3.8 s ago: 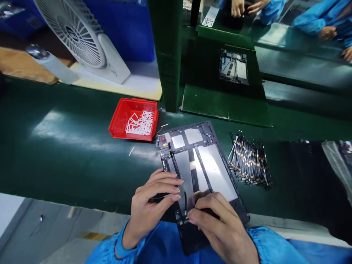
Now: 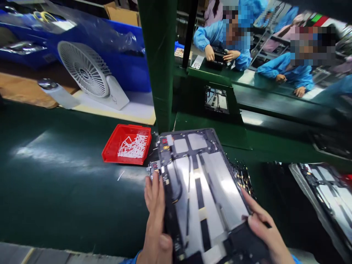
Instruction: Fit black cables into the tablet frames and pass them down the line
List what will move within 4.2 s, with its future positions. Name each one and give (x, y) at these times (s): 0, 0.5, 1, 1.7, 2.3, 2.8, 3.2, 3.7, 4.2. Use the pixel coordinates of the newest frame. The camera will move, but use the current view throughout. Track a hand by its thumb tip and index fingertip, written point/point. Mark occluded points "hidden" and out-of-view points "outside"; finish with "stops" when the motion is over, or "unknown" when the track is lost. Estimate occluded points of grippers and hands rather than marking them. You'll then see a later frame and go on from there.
black tablet frame with silver panels: (205, 197) (223, 97) (219, 96) stops
thin black flex cable: hidden hidden hidden hidden (254, 197) (217, 239) (197, 220) (186, 208) (177, 208)
left hand: (182, 220)/(163, 182) (137, 182)/(129, 167) (138, 180)/(130, 164) (155, 194)/(141, 184) (177, 224)/(183, 220) unknown
right hand: (248, 213)/(240, 188) (238, 97)/(235, 99) (239, 112)/(238, 115) (237, 190)/(238, 194) (247, 193)/(247, 202) (199, 241)/(197, 242) (184, 236)/(183, 238) (179, 235)/(175, 243) (177, 241)/(172, 244)

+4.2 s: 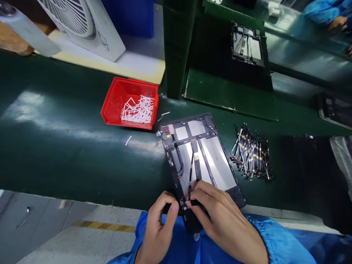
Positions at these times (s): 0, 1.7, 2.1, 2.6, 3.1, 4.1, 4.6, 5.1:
thin black flex cable: (191, 174) hidden (175, 210) (182, 182) (181, 181) (189, 175) (188, 169) (189, 168)
right hand: (193, 203)/(188, 205) (166, 179)/(151, 171) (166, 133)/(159, 119) (200, 201)/(193, 203) (200, 202)/(192, 203) (201, 200)/(193, 202) (199, 201)/(192, 203) (199, 220)/(195, 183)

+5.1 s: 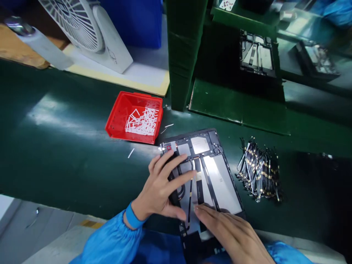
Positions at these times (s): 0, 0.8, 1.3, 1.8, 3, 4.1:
black tablet frame with silver panels: (203, 191) (200, 190) (291, 93) (266, 44) (265, 48) (265, 48)
thin black flex cable: (191, 194) (188, 195) (275, 85) hidden hidden hidden
thin black flex cable: hidden hidden hidden hidden (269, 211) (192, 187)
left hand: (187, 229)/(193, 176) (169, 214)/(163, 185) (170, 161)/(179, 146) (170, 151)/(175, 144) (178, 253)/(182, 233) (177, 229)/(180, 227)
right hand: (199, 263)/(197, 211) (235, 215)/(233, 189) (344, 117)/(325, 108) (293, 43)/(291, 45) (250, 213)/(247, 215) (193, 216)/(188, 220)

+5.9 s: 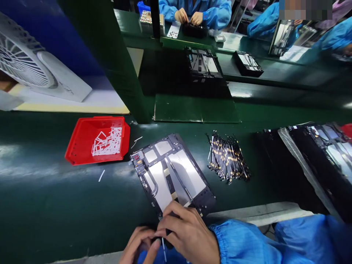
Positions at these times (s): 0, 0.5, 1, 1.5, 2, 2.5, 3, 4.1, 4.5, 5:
thin black flex cable: (163, 243) (157, 238) (153, 247) (160, 239) (156, 202) (155, 202) (163, 196) (162, 191) (161, 184) (162, 187)
right hand: (161, 232)/(158, 233) (154, 257)/(150, 244) (164, 254)/(154, 253) (107, 151)/(102, 146) (173, 215)/(165, 214) (172, 213)/(167, 215) (173, 213)/(167, 217) (170, 213)/(166, 214) (172, 213)/(168, 217) outside/(173, 229)

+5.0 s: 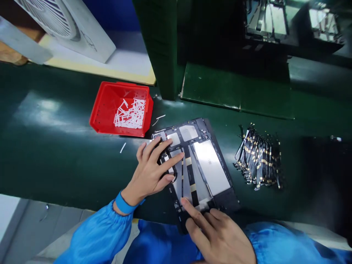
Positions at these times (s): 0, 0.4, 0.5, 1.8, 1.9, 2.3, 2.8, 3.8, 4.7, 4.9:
black tablet frame with silver panels: (194, 172) (194, 172) (195, 177) (271, 7) stops
thin black flex cable: hidden hidden hidden hidden hidden hidden (304, 183) (215, 177) (191, 172) (190, 173)
left hand: (175, 178)/(182, 155) (166, 188)/(153, 166) (173, 197)/(158, 174) (168, 182)/(170, 160) (165, 182)/(170, 162) (173, 174)/(173, 163) (180, 196)/(184, 192) (167, 232)/(172, 202) (172, 199)/(173, 196) (168, 198)/(170, 195)
right hand: outside/(189, 222) (213, 232)/(217, 197) (225, 197)/(228, 176) (314, 23)/(310, 29) (274, 114)/(277, 121) (262, 170)/(260, 174) (302, 183)/(292, 190) (200, 188)/(198, 193) (184, 189)/(183, 192) (181, 199)/(180, 199)

